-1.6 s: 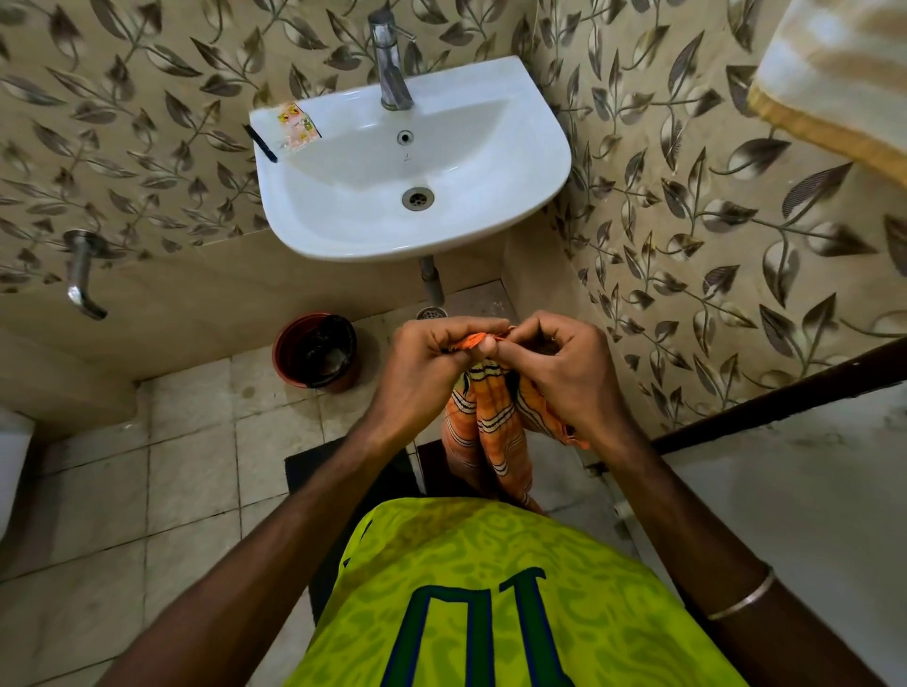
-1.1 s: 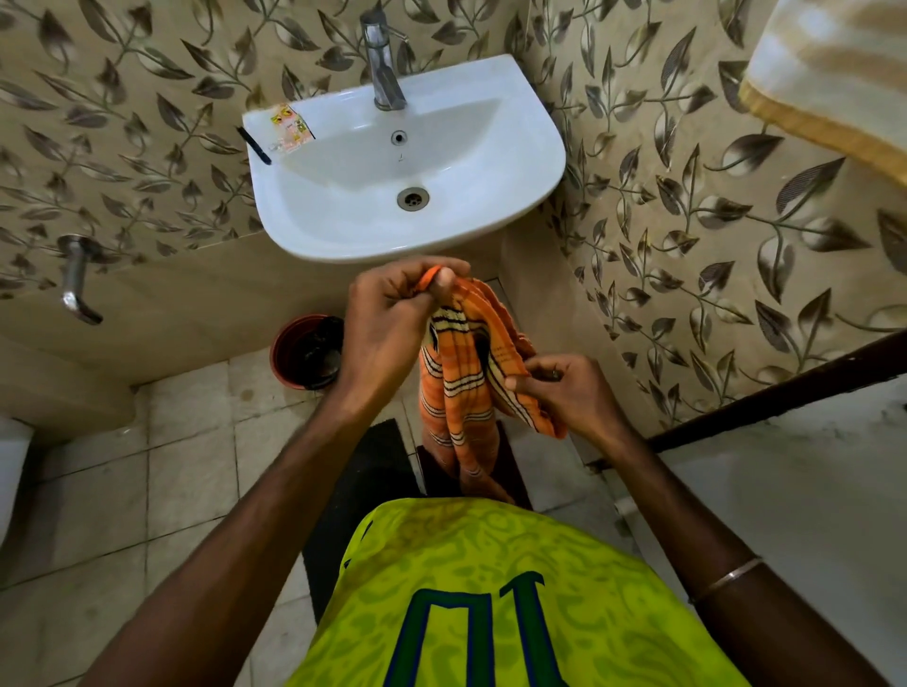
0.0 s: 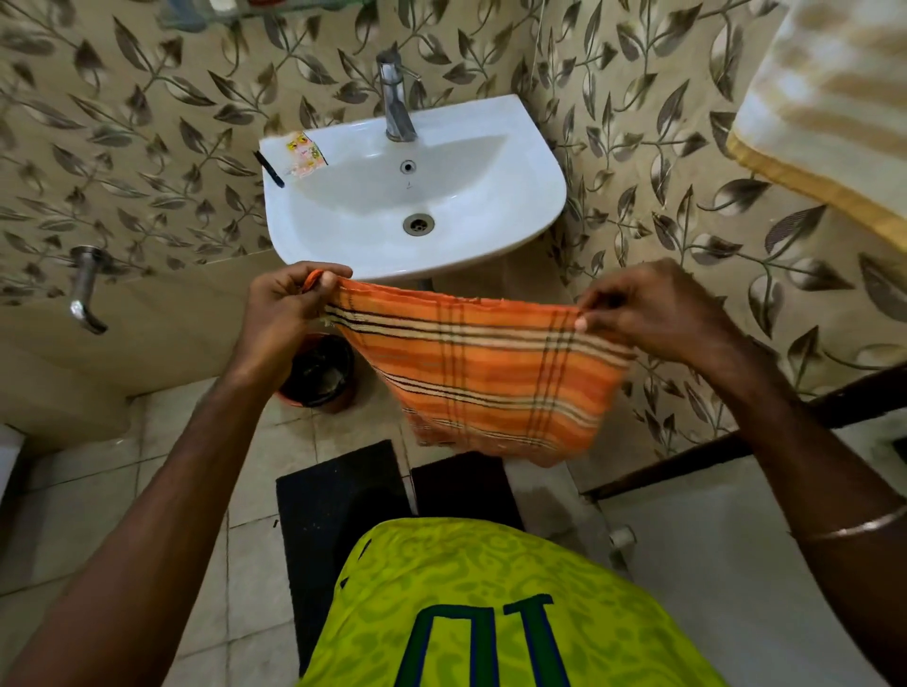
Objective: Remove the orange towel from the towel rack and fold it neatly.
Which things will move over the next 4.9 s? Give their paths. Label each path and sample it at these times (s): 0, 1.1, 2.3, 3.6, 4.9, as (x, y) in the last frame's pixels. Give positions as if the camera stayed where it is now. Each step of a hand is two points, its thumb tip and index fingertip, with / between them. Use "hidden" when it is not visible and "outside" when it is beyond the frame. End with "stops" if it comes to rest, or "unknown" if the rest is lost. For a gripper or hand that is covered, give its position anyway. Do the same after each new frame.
orange plaid towel: (479, 365) (470, 386) (496, 366) (474, 356) (469, 320)
left hand: (331, 275)/(348, 273) (339, 268)/(357, 269) (517, 335)/(489, 282) (439, 276)/(437, 262) (498, 207)/(489, 215)
right hand: (576, 324)/(573, 316) (556, 378)/(479, 317) (488, 218)/(515, 229) (511, 313)/(494, 296) (534, 308)/(505, 325)

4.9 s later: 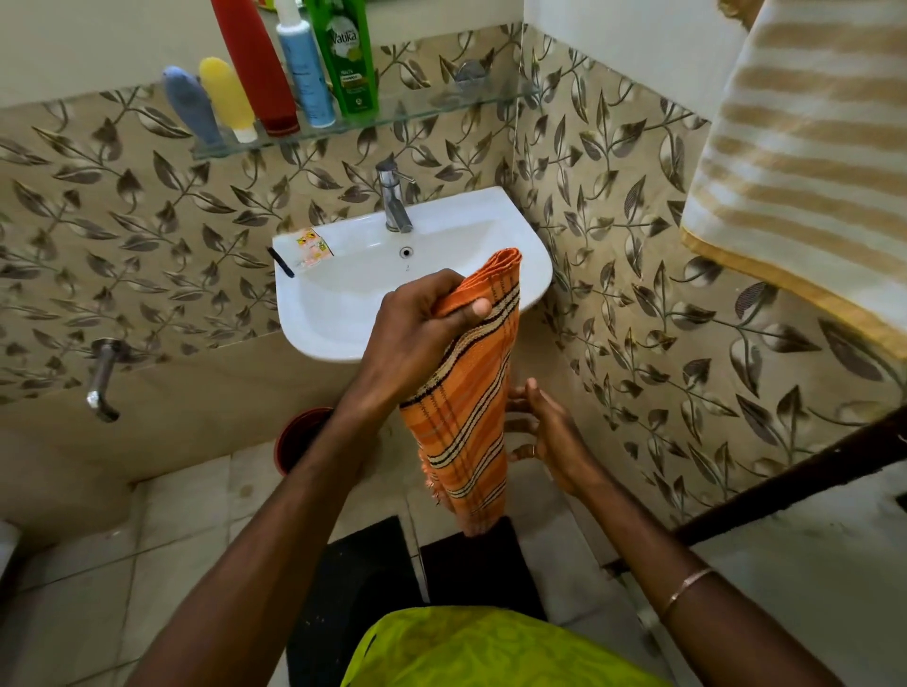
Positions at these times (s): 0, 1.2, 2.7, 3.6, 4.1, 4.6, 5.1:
orange plaid towel: (465, 399) (411, 367) (401, 359) (393, 356) (405, 371) (394, 348) (353, 353)
left hand: (485, 298)/(477, 305) (392, 263)/(395, 252) (389, 194)/(378, 185) (361, 204)/(357, 187) (370, 248)/(381, 226) (395, 211)/(400, 190) (328, 142)/(323, 128)
right hand: (528, 379)/(503, 397) (487, 411)/(494, 415) (447, 474)/(436, 431) (499, 491)/(482, 447) (537, 442)/(525, 450) (468, 480)/(453, 397) (428, 461)/(402, 416)

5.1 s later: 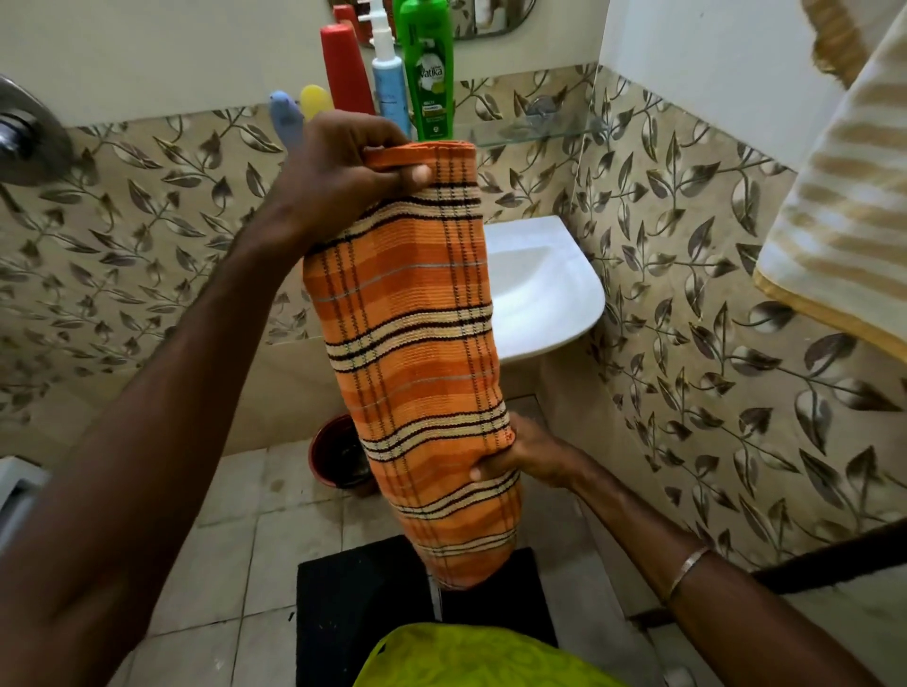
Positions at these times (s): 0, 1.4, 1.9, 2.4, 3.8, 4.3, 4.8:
orange plaid towel: (418, 361) hidden (515, 332) (558, 225) outside outside outside

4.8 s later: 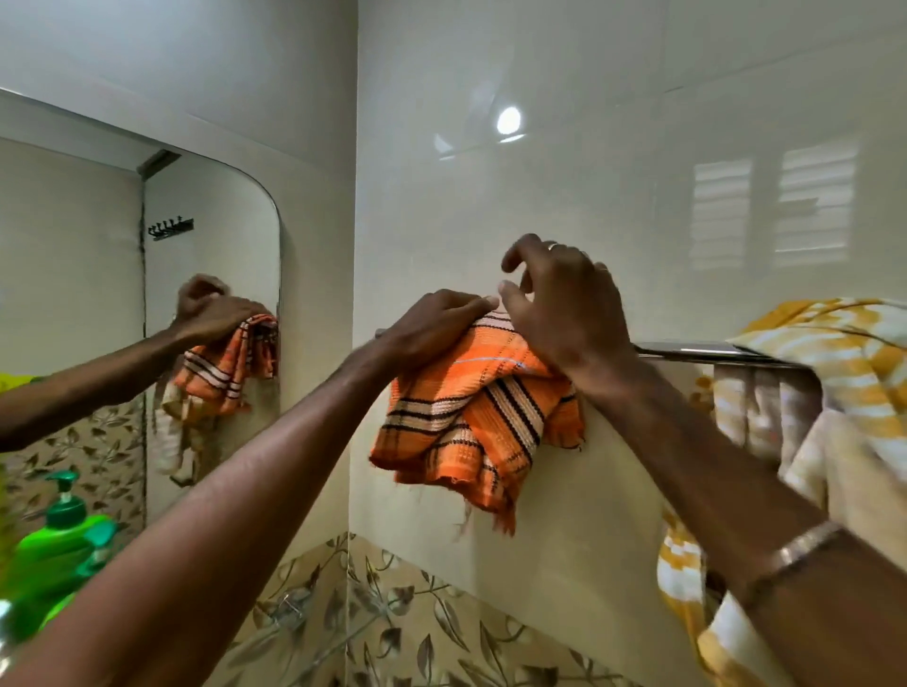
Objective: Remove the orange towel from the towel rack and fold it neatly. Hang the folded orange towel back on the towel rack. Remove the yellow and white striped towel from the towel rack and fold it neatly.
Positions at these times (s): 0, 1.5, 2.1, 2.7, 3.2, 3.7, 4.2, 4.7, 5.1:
orange plaid towel: (475, 411) (485, 412) (484, 410) (510, 416) stops
yellow and white striped towel: (815, 439) (815, 439) (815, 439) outside outside outside hidden hidden hidden
left hand: (494, 300)/(504, 323) (496, 299)/(502, 332) (496, 305)/(509, 306) (787, 366)/(790, 305) outside outside unknown
right hand: (499, 281)/(509, 271) (526, 329)/(542, 286) (542, 346)/(575, 263) (847, 357)/(823, 317) outside outside unknown

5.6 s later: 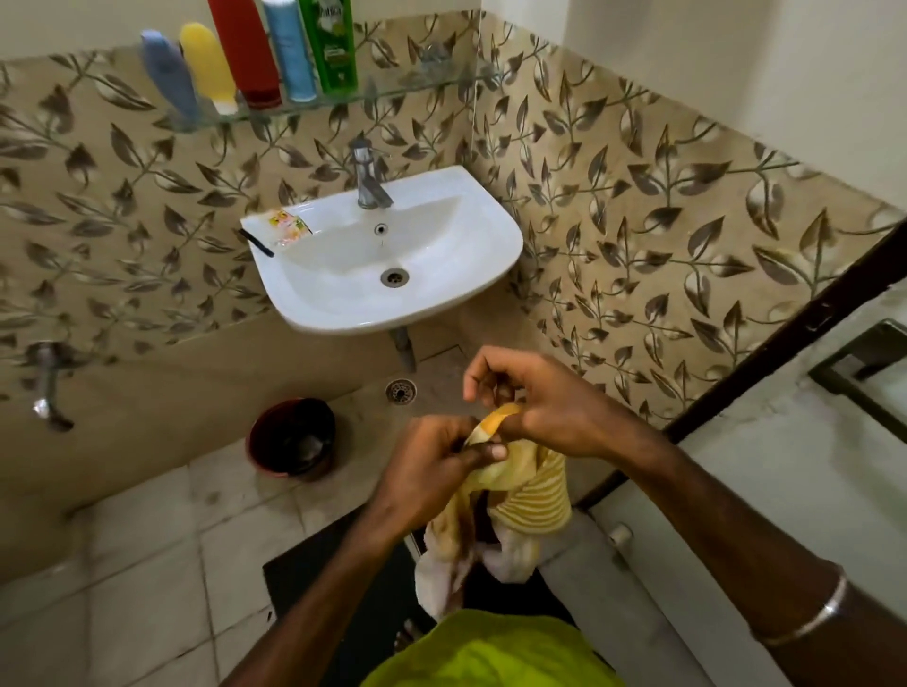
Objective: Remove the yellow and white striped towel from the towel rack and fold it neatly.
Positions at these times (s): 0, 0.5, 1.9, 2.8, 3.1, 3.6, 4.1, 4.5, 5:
yellow and white striped towel: (496, 503) (453, 501) (473, 516) (470, 528) (470, 521) (490, 493) (470, 529) (478, 517) (488, 487)
left hand: (506, 451)/(502, 450) (426, 429)/(431, 438) (459, 474)/(458, 478) (464, 487)/(465, 487) (462, 493)/(457, 493) (450, 490)/(448, 493) (456, 495)/(458, 485) (450, 487)/(446, 489) (446, 486)/(442, 489)
right hand: (488, 434)/(470, 401) (541, 423)/(535, 418) (468, 439)/(466, 445) (459, 490)/(442, 478) (468, 473)/(469, 472) (512, 414)/(515, 414) (459, 500)/(440, 487) (471, 462)/(476, 461) (504, 413)/(509, 412)

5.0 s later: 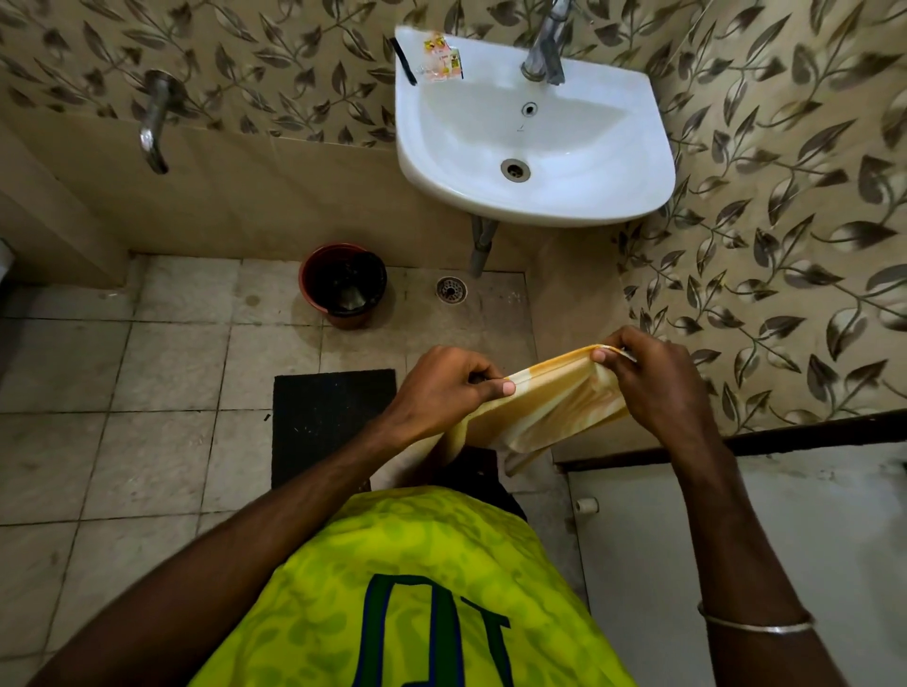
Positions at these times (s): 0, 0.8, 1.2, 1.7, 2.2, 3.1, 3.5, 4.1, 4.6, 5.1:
yellow and white striped towel: (539, 407) (516, 434) (534, 428) (510, 444) (522, 425) (506, 446) (514, 430) (535, 433) (501, 450) (517, 425)
left hand: (512, 385)/(504, 387) (522, 399)/(514, 398) (519, 402)/(513, 400) (525, 404)/(523, 400) (519, 396)/(512, 397) (524, 399)/(521, 399) (516, 398)/(508, 398) (516, 414)/(510, 413) (525, 412)/(519, 410) (511, 404)/(504, 402)
right hand: (596, 349)/(600, 351) (548, 390)/(547, 391) (595, 368)/(597, 373) (527, 411)/(515, 400) (558, 381)/(558, 385) (524, 410)/(513, 401) (554, 384)/(551, 386) (580, 399)/(566, 379) (531, 409)/(527, 408) (581, 379)/(578, 385)

